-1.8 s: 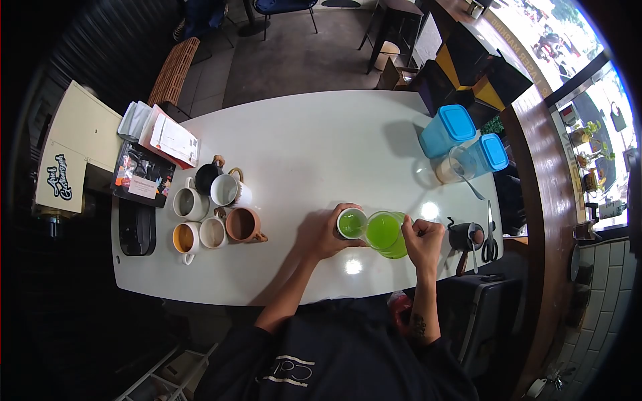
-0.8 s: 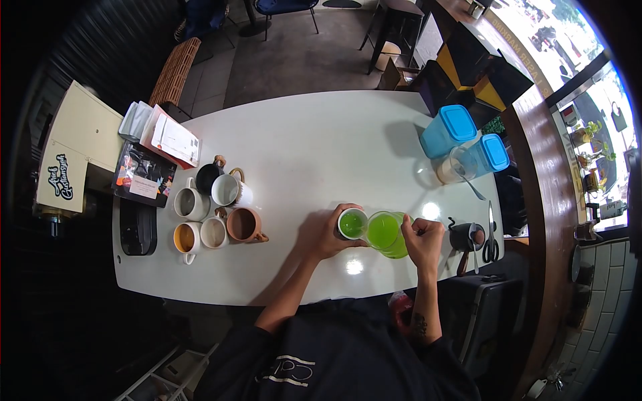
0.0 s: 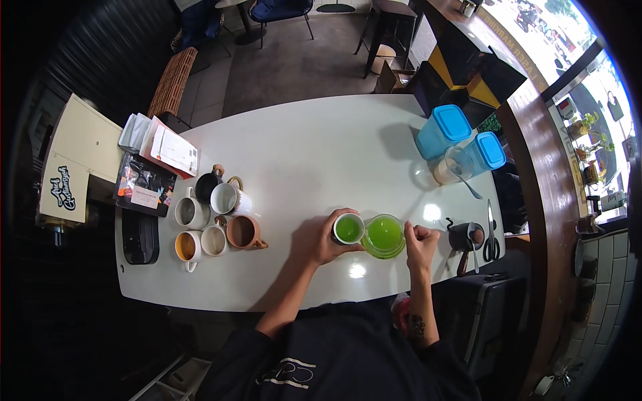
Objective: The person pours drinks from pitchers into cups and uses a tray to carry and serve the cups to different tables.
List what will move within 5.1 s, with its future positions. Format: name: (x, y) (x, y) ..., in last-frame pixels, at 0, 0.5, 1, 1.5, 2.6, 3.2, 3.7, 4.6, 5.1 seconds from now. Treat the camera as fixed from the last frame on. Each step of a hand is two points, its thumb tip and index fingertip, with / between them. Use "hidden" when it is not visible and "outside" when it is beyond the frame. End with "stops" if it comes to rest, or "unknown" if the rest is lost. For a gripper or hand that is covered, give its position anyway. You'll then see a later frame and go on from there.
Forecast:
small handleless cup with white interior: (348, 229) (318, 235) (320, 244) stops
round dark brown serving tray: hidden hidden hidden hidden outside outside outside (284, 337) (279, 341)
left hand: (365, 249)/(355, 216) (340, 256)/(328, 217) (340, 265)/(330, 230) (328, 272)/(315, 229) outside outside (299, 391)/(312, 380) (239, 359)/(250, 348) (251, 374)/(255, 360)
right hand: (407, 221)/(413, 243) (418, 228)/(418, 249) (422, 229)/(415, 239) (414, 315)/(419, 311) outside outside outside (352, 305)/(357, 293) (308, 259)/(319, 233)

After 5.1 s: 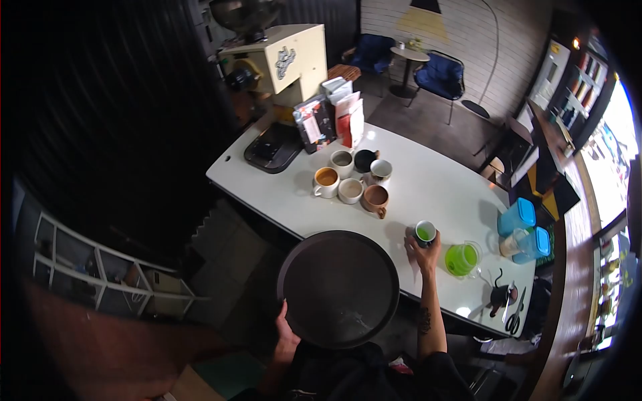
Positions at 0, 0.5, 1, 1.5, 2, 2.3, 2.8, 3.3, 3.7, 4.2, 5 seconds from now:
small handleless cup with white interior: (424, 234) (358, 247) (227, 261) (183, 249) (156, 195) (165, 163) (197, 117) (237, 91) (269, 71) (322, 56) (392, 49)
round dark brown serving tray: (338, 289) (316, 283) (237, 272) (181, 256) (153, 201) (162, 166) (194, 118) (234, 91) (266, 71) (319, 56) (389, 49)
left hand: (284, 301)/(299, 293) (262, 298)/(276, 289) (196, 291)/(206, 282) (158, 282)/(165, 274) (132, 217)/(131, 214) (143, 174)/(143, 172) (181, 114)/(185, 112) (224, 86)/(228, 86) (259, 66)/(262, 67) (313, 52)/(316, 53) (375, 43)/(375, 51)
right hand: (409, 238)/(426, 227) (345, 261)/(358, 240) (222, 276)/(228, 252) (202, 222)/(209, 214) (173, 178)/(179, 173) (183, 152)/(191, 148) (211, 118)/(219, 116) (249, 95)/(254, 94) (280, 73)/(285, 74) (327, 58)/(330, 60) (404, 49)/(407, 51)

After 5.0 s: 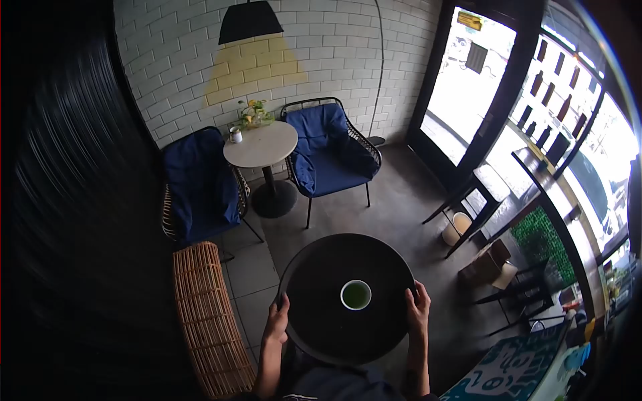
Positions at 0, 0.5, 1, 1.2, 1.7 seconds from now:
small handleless cup with white interior: (355, 295) (311, 175) (276, 148) (260, 120) (258, 116)
round dark brown serving tray: (347, 299) (306, 181) (272, 152) (262, 139) (226, 159)
left hand: (284, 294)/(285, 295) (260, 184)/(267, 198) (237, 160)/(238, 175) (231, 146)/(236, 158) (204, 161)/(209, 177)
right hand: (407, 289)/(408, 280) (344, 167)/(348, 161) (278, 132)/(275, 115) (264, 125)/(259, 116) (256, 120)/(257, 113)

